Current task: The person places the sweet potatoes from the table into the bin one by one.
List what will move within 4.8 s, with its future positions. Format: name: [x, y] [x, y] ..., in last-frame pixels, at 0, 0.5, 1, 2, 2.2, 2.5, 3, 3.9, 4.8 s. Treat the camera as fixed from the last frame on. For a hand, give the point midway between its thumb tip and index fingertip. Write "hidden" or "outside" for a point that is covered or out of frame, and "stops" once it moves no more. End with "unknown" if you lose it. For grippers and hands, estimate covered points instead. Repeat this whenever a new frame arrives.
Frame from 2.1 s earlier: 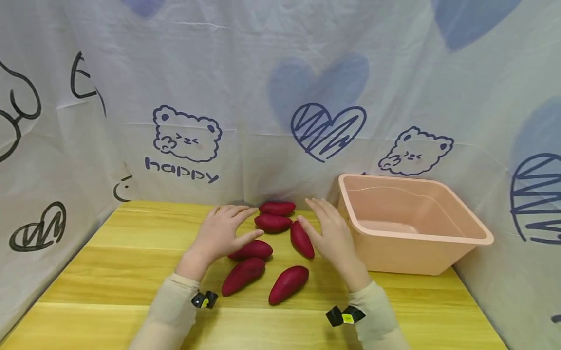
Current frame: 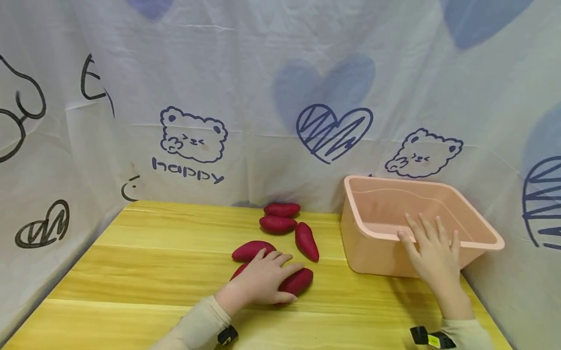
purple-red sweet potato: [294, 286] [294, 286] [295, 285] [301, 265] [304, 256] [306, 243] [317, 218] [352, 184] [380, 177]
left hand: [298, 276] [300, 281] [297, 276] [302, 258] [305, 252] [304, 240] [315, 215] [350, 185] [374, 175]

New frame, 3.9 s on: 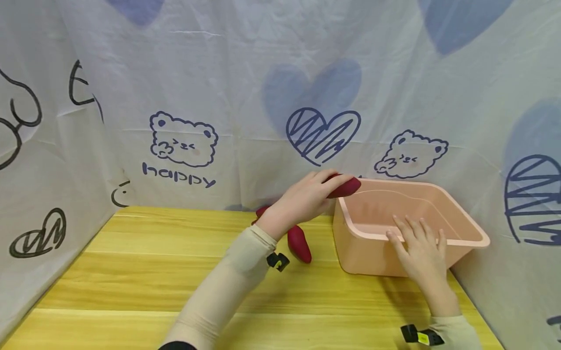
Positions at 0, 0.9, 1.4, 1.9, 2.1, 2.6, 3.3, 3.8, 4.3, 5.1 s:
purple-red sweet potato: [340, 188] [368, 180] [380, 190] [377, 199] [378, 199] [376, 200] hidden hidden hidden hidden
left hand: [338, 188] [362, 177] [373, 187] [371, 195] [372, 195] [371, 194] [369, 194] [361, 197] [335, 202] [309, 223]

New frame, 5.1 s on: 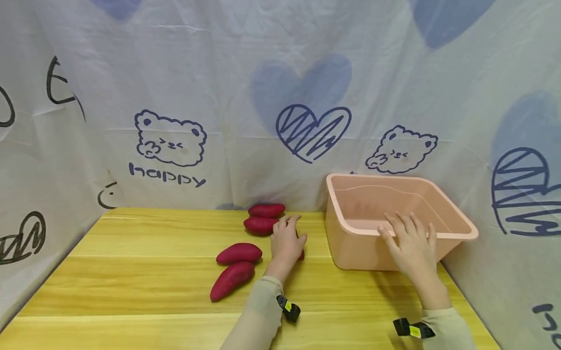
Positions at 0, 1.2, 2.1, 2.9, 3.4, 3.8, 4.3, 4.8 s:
purple-red sweet potato: [293, 242] [294, 239] [296, 232] [299, 207] [310, 189] [322, 180] [339, 178] [350, 182]
left hand: [301, 221] [295, 229] [297, 223] [299, 201] [308, 184] [320, 175] [336, 173] [346, 177]

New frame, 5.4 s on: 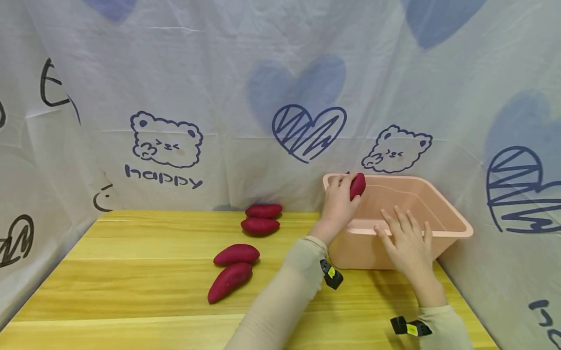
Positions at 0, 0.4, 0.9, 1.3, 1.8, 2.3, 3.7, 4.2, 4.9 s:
purple-red sweet potato: [355, 189] [355, 188] [356, 206] [351, 224] stops
left hand: [351, 182] [351, 183] [351, 184] [353, 186] [358, 194] [348, 200] [291, 230] [269, 245] [246, 264]

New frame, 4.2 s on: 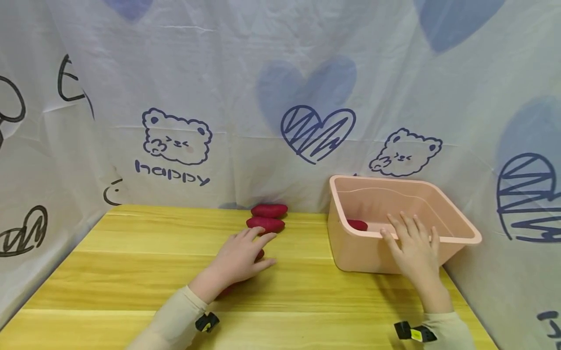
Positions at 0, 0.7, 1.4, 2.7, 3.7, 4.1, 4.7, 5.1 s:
purple-red sweet potato: [235, 279] [235, 279] [236, 278] [249, 265] [283, 234] [303, 220] [332, 204] [349, 193]
left hand: [275, 244] [251, 263] [249, 265] [260, 253] [291, 227] [309, 215] [334, 198] [348, 187]

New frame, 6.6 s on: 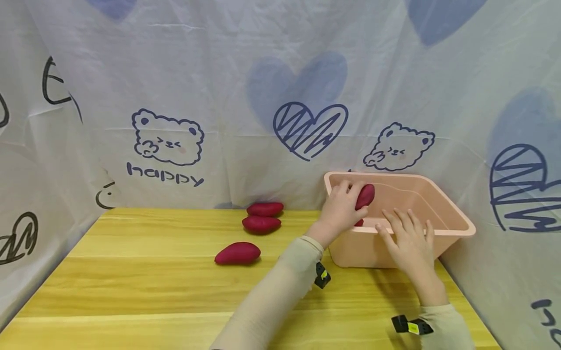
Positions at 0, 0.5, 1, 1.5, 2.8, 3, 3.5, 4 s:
left hand: [359, 194] [360, 194] [361, 195] [359, 196] [326, 212] [314, 216] [288, 225] [266, 241]

